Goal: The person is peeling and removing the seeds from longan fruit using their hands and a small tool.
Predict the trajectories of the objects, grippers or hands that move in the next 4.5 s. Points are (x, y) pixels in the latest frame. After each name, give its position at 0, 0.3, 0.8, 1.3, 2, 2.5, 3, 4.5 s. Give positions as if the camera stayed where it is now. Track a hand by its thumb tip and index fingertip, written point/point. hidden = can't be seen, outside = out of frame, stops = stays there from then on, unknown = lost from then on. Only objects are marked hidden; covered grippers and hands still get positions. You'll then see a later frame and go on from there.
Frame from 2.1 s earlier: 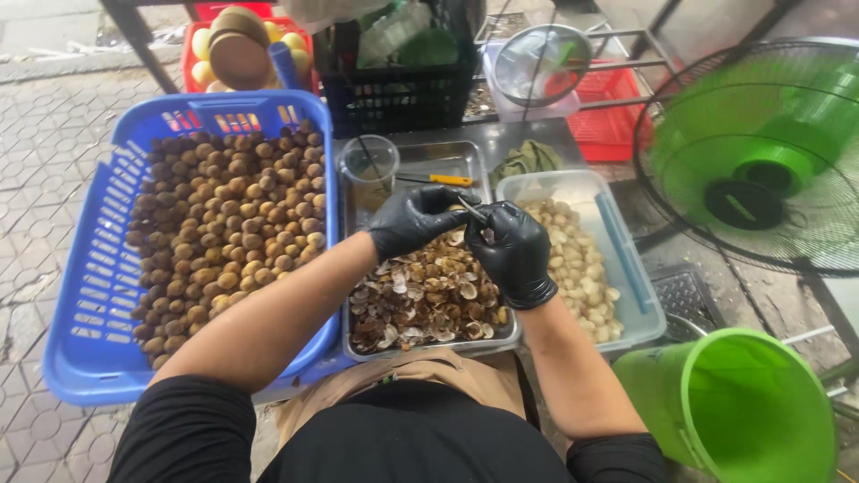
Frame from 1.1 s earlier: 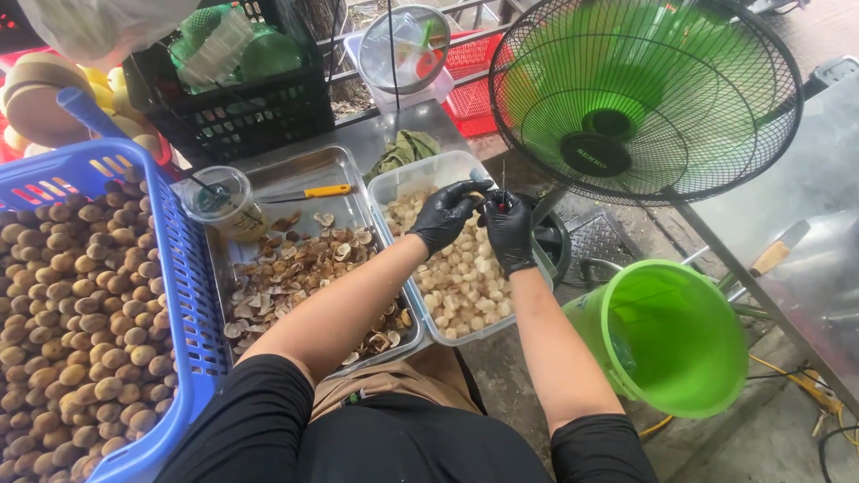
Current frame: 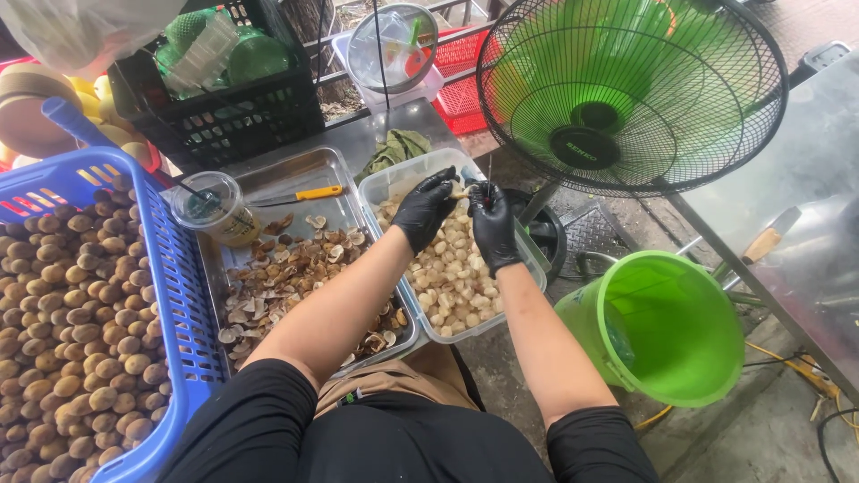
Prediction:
small red-handled knife: (489, 192) (493, 193) (487, 219) (491, 219) (519, 214) (392, 259) hidden hidden
left hand: (451, 186)/(459, 173) (455, 183)/(453, 167) (455, 184)/(459, 170) (464, 192)/(468, 189) (436, 217)/(439, 193) (164, 283)/(163, 253) (210, 353)/(231, 310) (220, 331)/(229, 313)
right hand: (470, 193)/(469, 191) (470, 194)/(471, 187) (480, 194)/(476, 190) (482, 199)/(477, 194) (516, 186)/(508, 186) (374, 260)/(364, 253) (369, 279)/(359, 261) (357, 315)/(349, 300)

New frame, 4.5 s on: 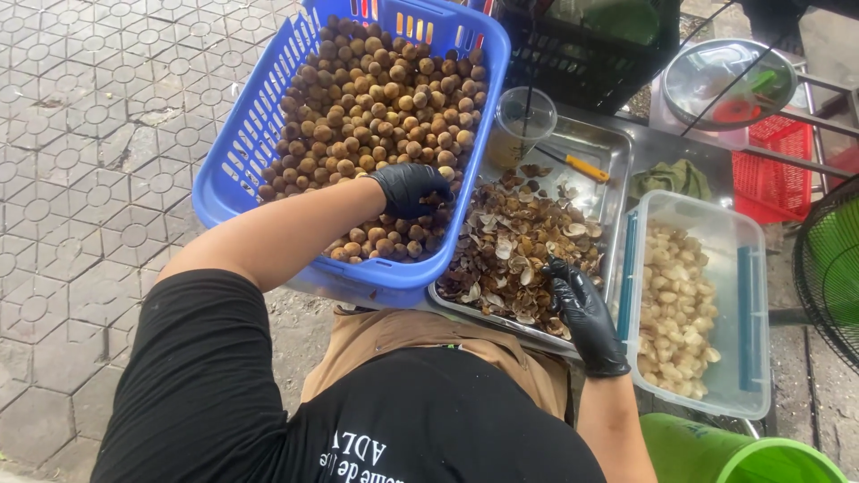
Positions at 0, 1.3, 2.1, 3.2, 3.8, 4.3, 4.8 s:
small red-handled knife: hidden (582, 225) (574, 223) hidden hidden (583, 219) (567, 262)
longan fruit: hidden (568, 203) (559, 201) (566, 206) (546, 197) (556, 199) (562, 199)
left hand: (432, 209)/(446, 201) (563, 212)/(578, 189) (553, 209)/(561, 190) (560, 225)/(574, 192) (546, 207)/(550, 187) (548, 212)/(552, 186) (553, 208)/(560, 199)
right hand: (554, 283)/(550, 265) (574, 252)/(600, 215) (567, 239)/(584, 208) (571, 264)/(572, 224) (547, 251)/(556, 213) (571, 215)/(576, 204) (580, 210)/(577, 203)

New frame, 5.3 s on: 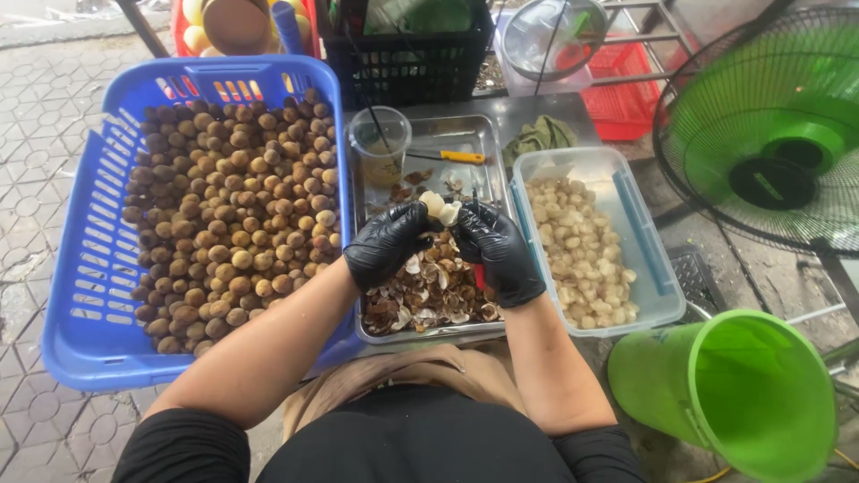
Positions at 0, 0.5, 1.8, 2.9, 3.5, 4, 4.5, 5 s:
small red-handled knife: (479, 268) (512, 306) hidden hidden hidden (614, 253) (668, 230) (671, 255)
longan fruit: (432, 204) (470, 221) (553, 207) (541, 204) (552, 207) (596, 219) (616, 226) hidden
left hand: (418, 212)/(436, 209) (463, 222)/(477, 226) (547, 220)/(552, 185) (538, 207)/(543, 190) (551, 209)/(557, 209) (592, 221)/(608, 208) (611, 221)/(621, 219) (577, 228)/(595, 225)
right hand: (463, 214)/(451, 208) (514, 247)/(508, 244) (565, 237)/(567, 219) (560, 207)/(559, 205) (575, 208)/(567, 205) (637, 221)/(624, 222) (647, 228)/(642, 226) (677, 231)/(670, 229)

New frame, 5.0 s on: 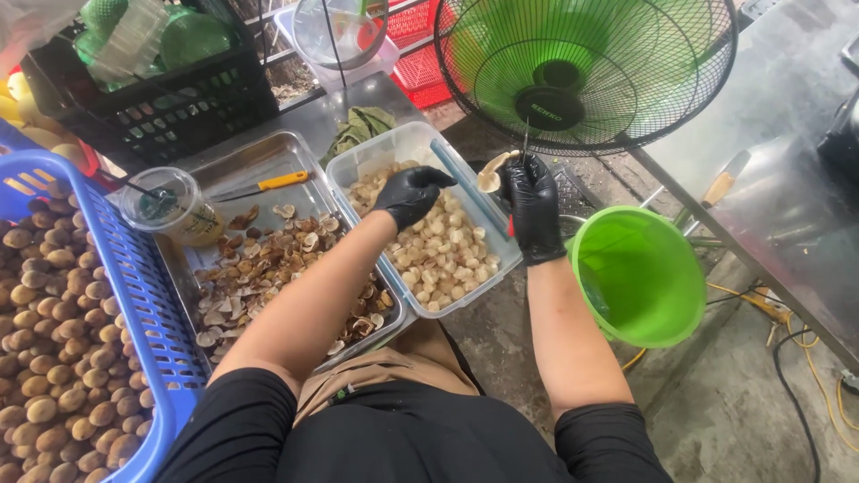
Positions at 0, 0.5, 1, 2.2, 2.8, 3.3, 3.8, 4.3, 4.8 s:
small red-handled knife: (518, 188) (480, 171) (380, 238) hidden hidden hidden hidden (282, 267) hidden
longan fruit: hidden hidden hidden hidden hidden hidden (207, 271) (258, 259) (254, 260)
left hand: (435, 191)/(451, 181) (383, 210)/(382, 183) (123, 320)/(129, 286) (156, 368)/(184, 335) (208, 317)/(203, 304) (173, 339)/(197, 328) (215, 294)/(206, 253) (265, 281)/(257, 243) (250, 279)/(253, 246)
right hand: (514, 164)/(508, 163) (476, 182)/(473, 185) (392, 250)/(382, 218) (334, 281)/(310, 241) (333, 287)/(309, 248) (339, 287)/(317, 253) (293, 302)/(262, 267) (303, 282)/(272, 249) (323, 254)/(308, 228)

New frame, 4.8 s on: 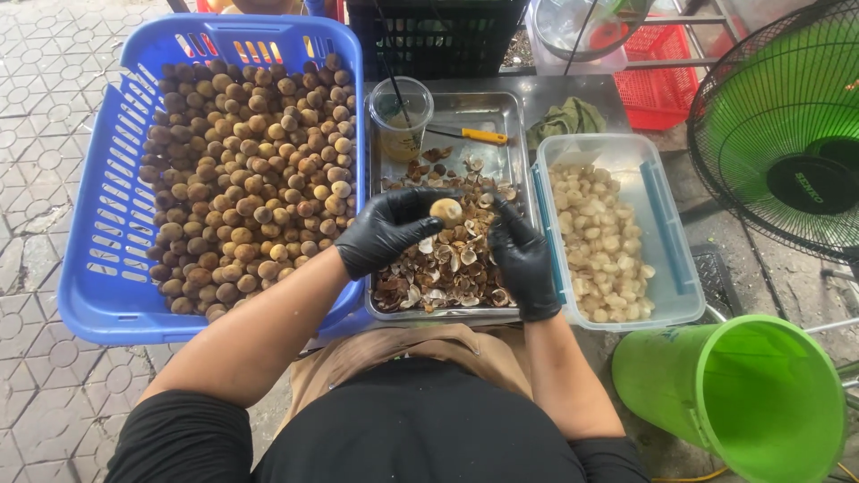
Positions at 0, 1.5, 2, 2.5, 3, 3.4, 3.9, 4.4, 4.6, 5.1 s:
small red-handled knife: hidden (448, 212) (460, 253) (471, 260) (477, 217) (475, 220) (484, 228) (498, 237) (528, 236) (516, 249)
longan fruit: (446, 211) (424, 194) (434, 194) (429, 199) (435, 197) (432, 209) (427, 228) (422, 216) (415, 212) (444, 207)
left hand: (437, 225)/(448, 198) (424, 206)/(423, 175) (426, 189)/(453, 187) (417, 203)/(432, 195) (427, 211)/(431, 185) (422, 201)/(447, 201) (429, 228)/(442, 213) (436, 227)/(428, 212) (426, 219)/(424, 193) (452, 221)/(459, 171)
right hand: (488, 232)/(487, 203) (438, 205)/(442, 196) (462, 197)/(461, 200) (471, 212)/(470, 204) (452, 208)/(453, 189) (454, 207)/(452, 208) (471, 215)/(472, 220) (482, 223)/(481, 227) (513, 222)/(504, 222) (458, 223)/(459, 206)

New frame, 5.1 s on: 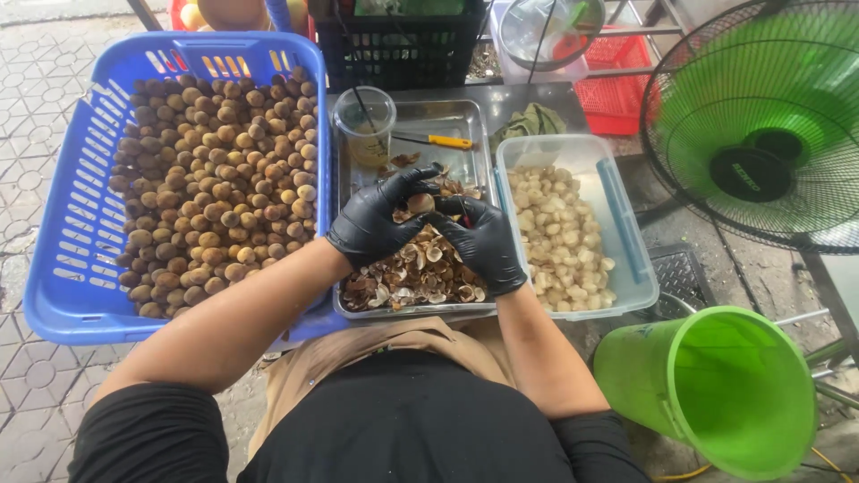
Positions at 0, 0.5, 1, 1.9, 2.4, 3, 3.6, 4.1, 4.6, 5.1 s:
small red-handled knife: (492, 243) (483, 254) (514, 238) (566, 242) (593, 244) hidden hidden (405, 232) hidden hidden
longan fruit: (420, 204) (443, 184) (485, 177) (536, 201) hidden hidden hidden hidden hidden hidden
longan fruit: hidden hidden hidden hidden hidden hidden (312, 181) (386, 218) (395, 234) (411, 231)
left hand: (428, 217)/(433, 168) (434, 181)/(450, 170) (482, 186)/(489, 155) (532, 204)/(535, 174) (523, 223)/(529, 174) (305, 186)/(313, 175) (312, 189)/(319, 168) (381, 225)/(380, 208) (401, 244)/(391, 225) (400, 233)/(412, 218)
right hand: (435, 220)/(436, 204) (472, 210)/(466, 204) (522, 211)/(510, 183) (533, 222)/(547, 187) (590, 237)/(583, 233) (541, 255)/(548, 212) (475, 253)/(462, 223) (417, 252)/(407, 208) (417, 248)/(405, 218) (443, 244)/(435, 219)

